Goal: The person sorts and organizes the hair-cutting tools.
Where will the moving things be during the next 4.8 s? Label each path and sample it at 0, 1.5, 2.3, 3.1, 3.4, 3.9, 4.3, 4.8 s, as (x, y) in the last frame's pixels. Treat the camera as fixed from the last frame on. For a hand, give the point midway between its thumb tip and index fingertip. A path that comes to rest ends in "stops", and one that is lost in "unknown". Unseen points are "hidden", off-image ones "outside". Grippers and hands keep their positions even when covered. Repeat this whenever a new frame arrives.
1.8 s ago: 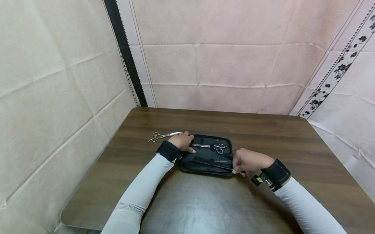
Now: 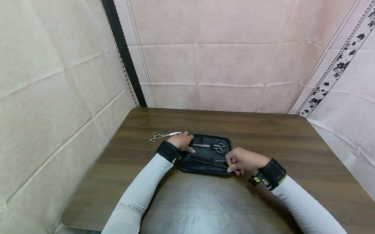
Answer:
right hand: (228, 170) (236, 175) (233, 173) (227, 171) (226, 170) (224, 170) (228, 171) (228, 170)

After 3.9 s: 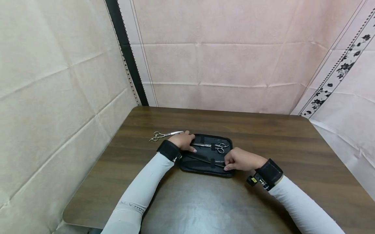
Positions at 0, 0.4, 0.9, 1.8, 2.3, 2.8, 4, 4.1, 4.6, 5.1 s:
left hand: (195, 144) (195, 144) (195, 144) (184, 134) (171, 130) (157, 132) (155, 139) (155, 139) (158, 136) (158, 134)

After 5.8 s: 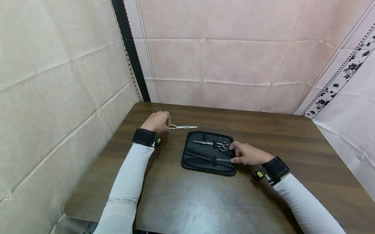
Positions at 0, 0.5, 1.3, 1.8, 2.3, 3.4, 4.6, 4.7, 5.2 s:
silver hair-cutting scissors: (179, 127) (184, 132) (188, 134) (191, 135) (195, 136) (197, 136) stops
left hand: (167, 127) (173, 131) (176, 133) (179, 133) (181, 134) (185, 137) (187, 135) stops

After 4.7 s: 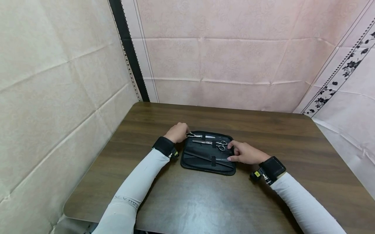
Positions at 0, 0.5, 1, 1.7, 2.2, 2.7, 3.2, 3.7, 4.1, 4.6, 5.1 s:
silver hair-cutting scissors: (197, 136) (198, 136) (200, 136) (201, 136) (203, 135) (205, 136) (207, 136) stops
left hand: (187, 134) (188, 135) (189, 134) (192, 135) (192, 135) (194, 135) stops

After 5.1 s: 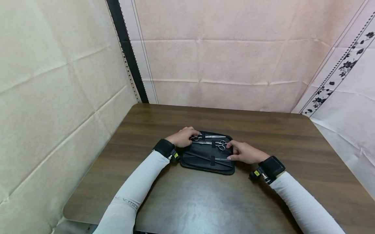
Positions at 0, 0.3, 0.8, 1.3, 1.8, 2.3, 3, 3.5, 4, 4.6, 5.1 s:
black zippered tool case: (209, 152) (209, 151) (209, 151) (209, 151) (209, 152) (209, 151) (210, 148) (212, 144) (213, 141) (213, 140) (213, 143)
left hand: (195, 137) (194, 134) (188, 127) (187, 127) (189, 129) (188, 130) (190, 127) (190, 125) (191, 123) (191, 125) (191, 131)
right hand: (226, 153) (228, 147) (231, 136) (230, 137) (230, 138) (230, 135) (231, 131) (233, 128) (235, 126) (237, 129) (237, 134)

